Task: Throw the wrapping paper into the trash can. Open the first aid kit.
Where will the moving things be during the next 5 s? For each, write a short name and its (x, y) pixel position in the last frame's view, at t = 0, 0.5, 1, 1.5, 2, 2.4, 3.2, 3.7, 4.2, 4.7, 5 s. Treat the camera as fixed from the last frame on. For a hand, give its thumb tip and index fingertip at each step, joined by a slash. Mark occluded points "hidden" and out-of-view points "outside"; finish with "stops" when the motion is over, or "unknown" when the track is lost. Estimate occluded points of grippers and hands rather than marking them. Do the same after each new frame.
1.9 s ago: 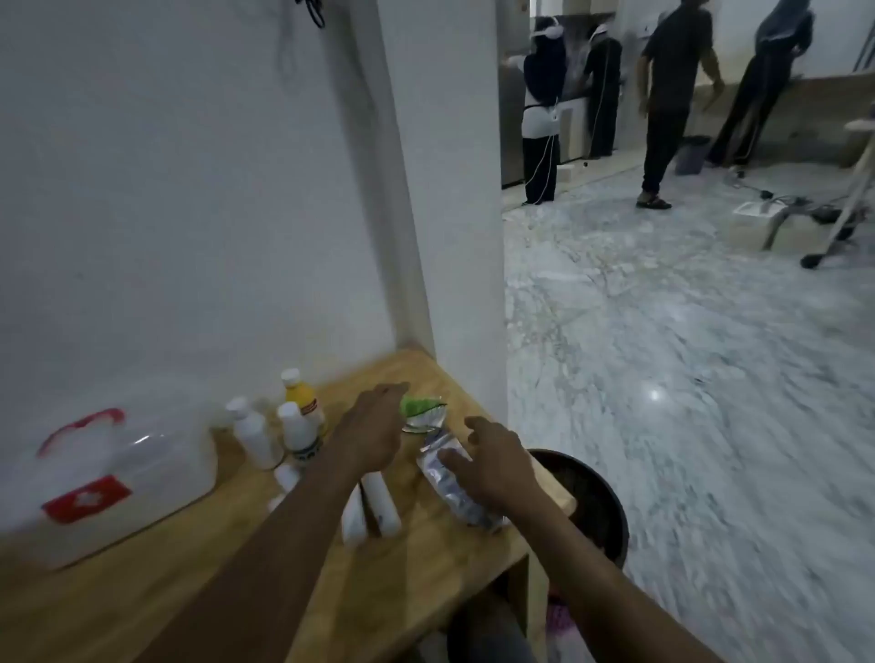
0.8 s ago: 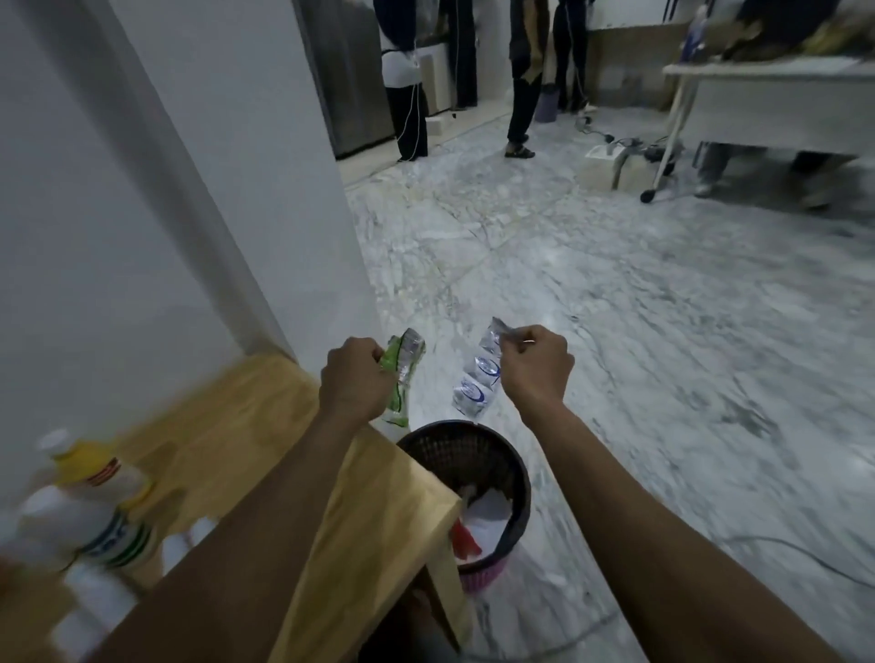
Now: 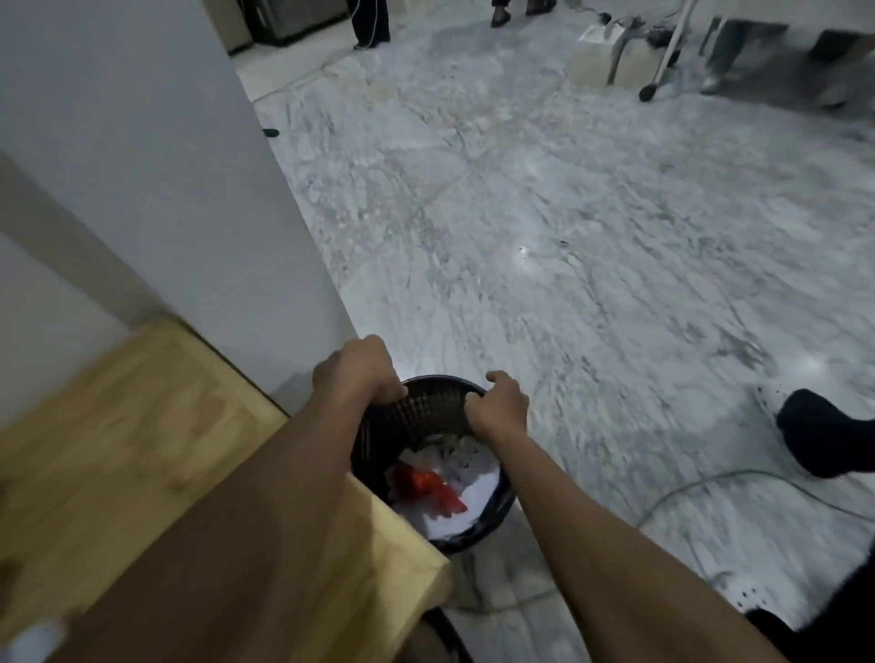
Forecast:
left hand: (407, 395)/(378, 375) (332, 351)/(292, 315) unknown
right hand: (477, 399)/(493, 376) (415, 358)/(429, 330) outside unknown

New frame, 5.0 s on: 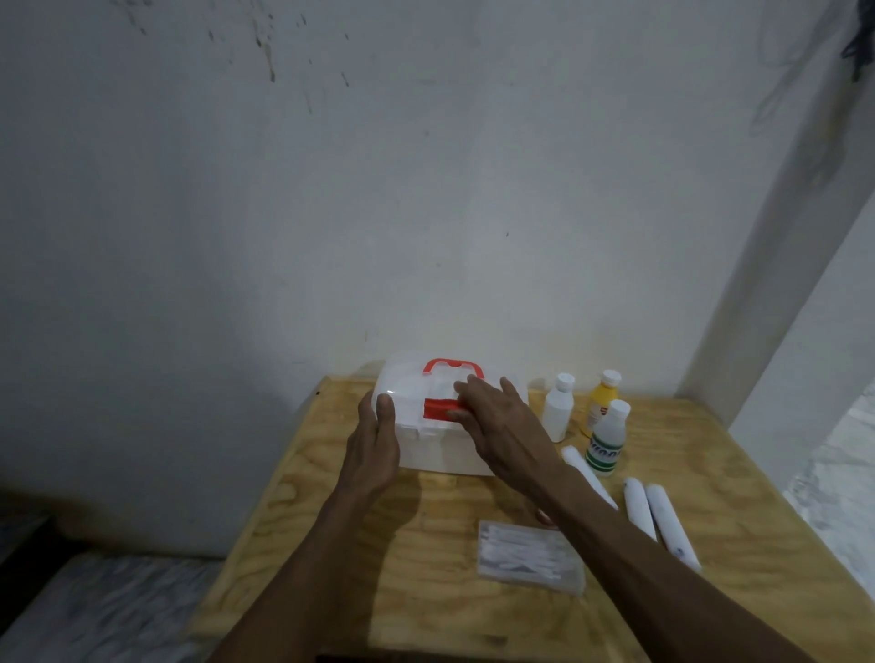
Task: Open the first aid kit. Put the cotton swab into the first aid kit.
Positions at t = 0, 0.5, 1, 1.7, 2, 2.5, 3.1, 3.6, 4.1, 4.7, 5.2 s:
first aid kit with red latch: (444, 418) (453, 415) (459, 403) stops
clear cotton swab box: (529, 555) (529, 555) (529, 555) (529, 555) (529, 555) (529, 555) (518, 556) (510, 371) (481, 410) (484, 423) hidden
left hand: (388, 395)/(383, 385) (402, 392)/(383, 370) (430, 382)/(395, 358) (429, 385)/(398, 359) (428, 384)/(398, 359) (426, 385)/(400, 363) stops
right hand: (455, 407)/(461, 401) (460, 331)/(469, 332) (465, 257)/(472, 256) (477, 260)/(477, 253) (476, 260)/(479, 247) (505, 314)/(502, 304) (513, 588)/(511, 526) (488, 352)/(516, 319) (464, 407)/(485, 364) (485, 389)/(486, 395) (456, 372)/(476, 400)

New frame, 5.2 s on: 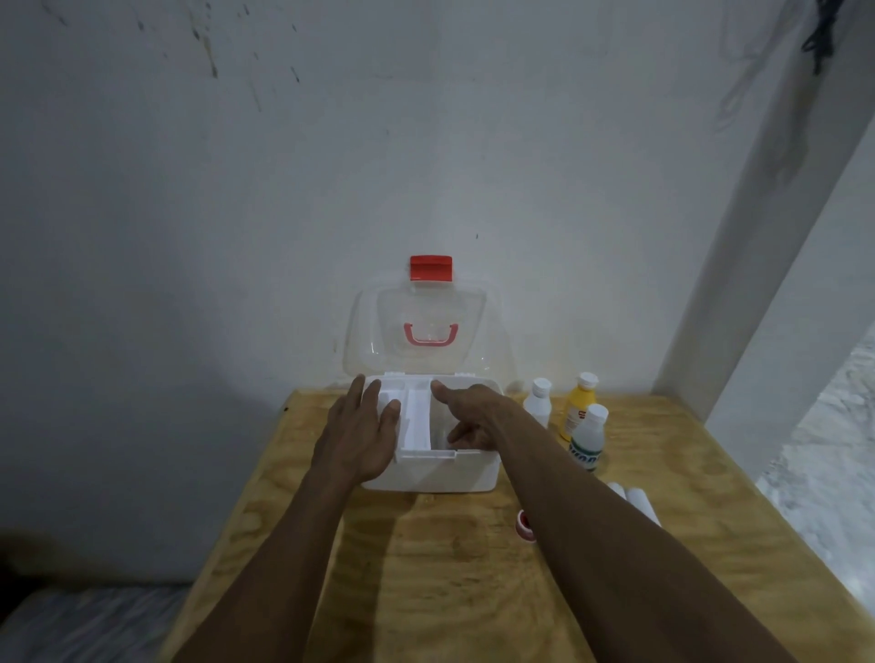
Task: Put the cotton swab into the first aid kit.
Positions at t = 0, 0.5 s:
right hand: (429, 382)/(452, 410) (419, 376)/(426, 409)

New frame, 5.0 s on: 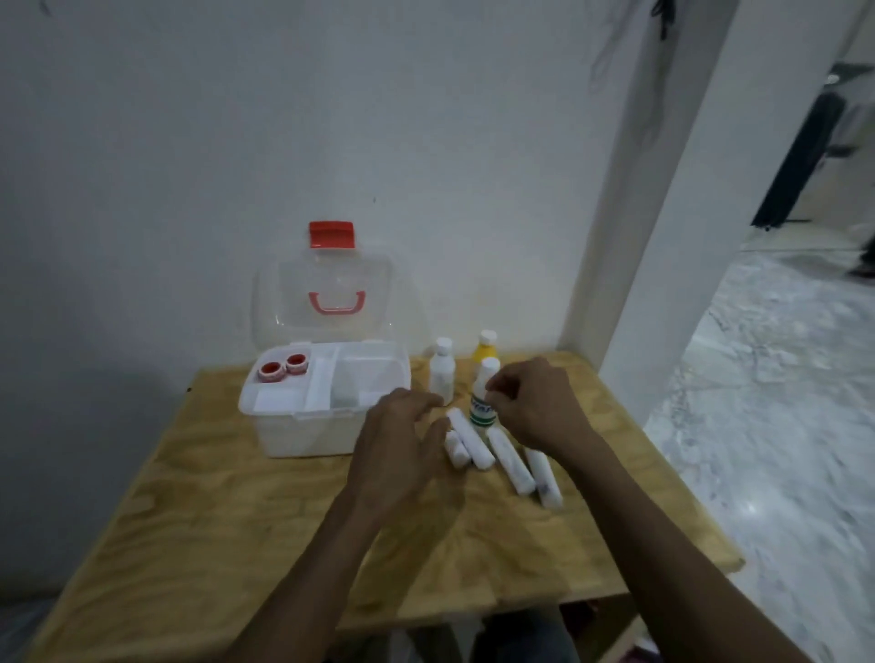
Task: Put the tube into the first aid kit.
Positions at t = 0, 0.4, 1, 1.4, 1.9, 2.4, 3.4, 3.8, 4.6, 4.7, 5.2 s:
short white gauze roll: (457, 450) (457, 445) (431, 440) (258, 374) hidden hidden (265, 396) stops
medium white gauze roll: (470, 437) (465, 430) (461, 423) (337, 358) (308, 390) (312, 387) (319, 380) stops
long white gauze roll: (510, 459) (510, 459) (510, 459) (510, 459) (510, 459) (510, 459) (517, 462) (513, 459) (335, 345) (340, 355) (339, 384)
long white gauze roll: (544, 477) (544, 477) (544, 477) (544, 477) (544, 477) (544, 477) (541, 469) (535, 470) (391, 341) (383, 350) (365, 383)
left hand: (443, 416)/(440, 397) (462, 440)/(455, 431) (437, 436)/(433, 427) (266, 374)/(267, 362) (280, 382)/(279, 361) (278, 377)/(267, 379) (516, 436)/(500, 449) (517, 444)/(516, 444) (338, 332)/(331, 310) (340, 338)/(336, 323) (342, 391)/(348, 377)
right hand: (493, 395)/(489, 400) (472, 436)/(475, 428) (474, 437)/(480, 418) (339, 367)/(354, 347) (300, 377)/(316, 357) (317, 378)/(320, 371) (543, 443)/(547, 432) (532, 448)/(533, 436) (395, 324)/(394, 304) (388, 331)/(384, 318) (368, 393)/(357, 369)

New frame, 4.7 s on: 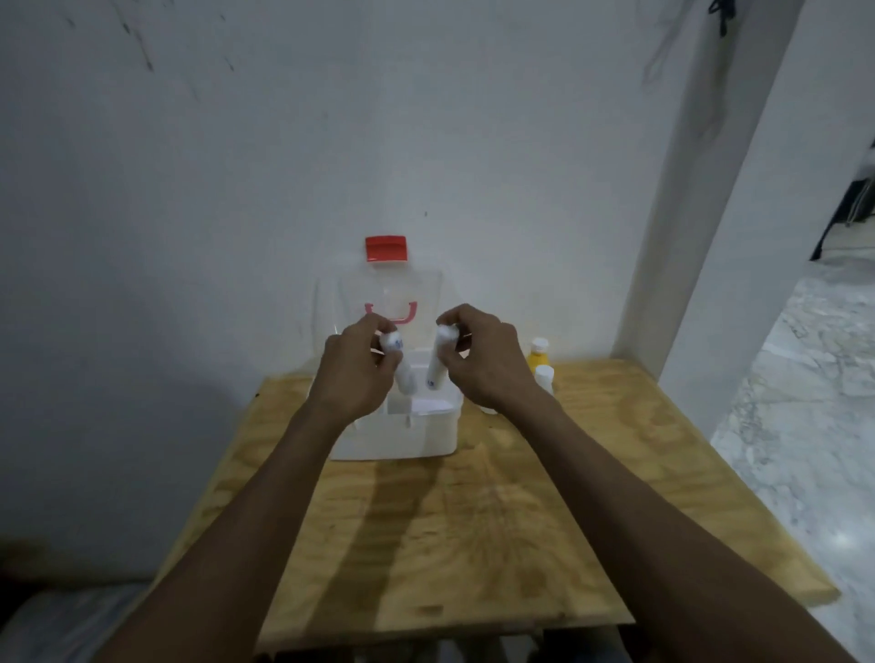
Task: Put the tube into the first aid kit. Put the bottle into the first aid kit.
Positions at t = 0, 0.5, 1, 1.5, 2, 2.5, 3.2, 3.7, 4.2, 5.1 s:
long white gauze roll: (399, 362) (396, 391) (397, 395) (397, 394) (396, 393) (395, 393) hidden hidden hidden hidden
long white gauze roll: (440, 357) (421, 390) (413, 403) (416, 400) (408, 403) (400, 407) stops
plain white bottle: (493, 379) (493, 379) (493, 379) (493, 379) (493, 379) (501, 386) (455, 329) (401, 377) stops
white bottle with green label: (543, 381) (543, 381) (543, 381) (543, 381) (543, 381) (541, 402) (515, 343) (440, 376) (436, 389) (440, 391)
left hand: (399, 346)/(395, 331) (399, 397)/(404, 383) (393, 391)/(403, 376) (390, 385)/(402, 371) (423, 352)/(425, 325) (506, 360)/(504, 330) (446, 305)/(449, 283) (415, 350)/(416, 329) (412, 372)/(415, 350) (364, 354)/(348, 345)
right hand: (444, 339)/(440, 327) (424, 400)/(413, 376) (425, 405)/(414, 366) (431, 404)/(412, 366) (493, 346)/(475, 322) (534, 375)/(537, 356) (520, 312)/(518, 296) (433, 350)/(433, 332) (430, 379)/(429, 356) (432, 315)/(437, 291)

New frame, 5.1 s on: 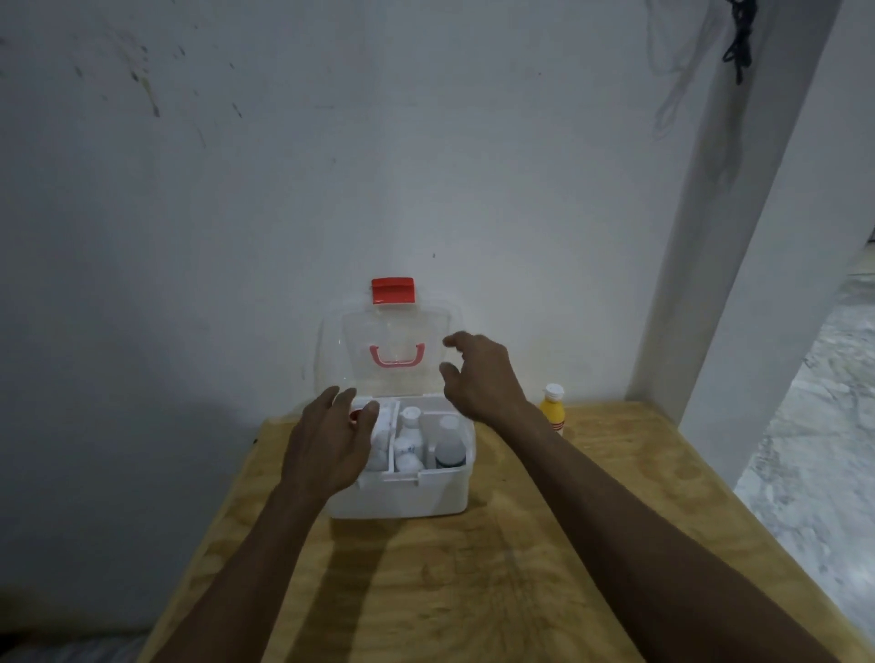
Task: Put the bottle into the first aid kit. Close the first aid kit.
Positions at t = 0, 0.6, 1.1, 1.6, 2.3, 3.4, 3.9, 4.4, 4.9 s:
first aid kit with red latch: (396, 439) (396, 439) (396, 439) (396, 439) (396, 439) (389, 437) (387, 468) stops
yellow bottle with white cap: (552, 409) (544, 428) (494, 370) (441, 414) (442, 418) (442, 418) hidden hidden hidden
left hand: (370, 406)/(352, 393) (371, 420)/(349, 401) (370, 423)/(353, 404) (370, 423)/(354, 406) (368, 423)/(352, 405) (358, 411)/(324, 384) (338, 411)/(349, 405) (368, 468)/(359, 412) (382, 484)/(359, 421)
right hand: (441, 364)/(447, 337) (537, 396)/(535, 386) (504, 337)/(501, 322) (443, 387)/(436, 365) (425, 392)/(437, 363) (398, 300)/(403, 302) (402, 467)/(404, 453) (391, 479)/(409, 423) (390, 480)/(415, 421)

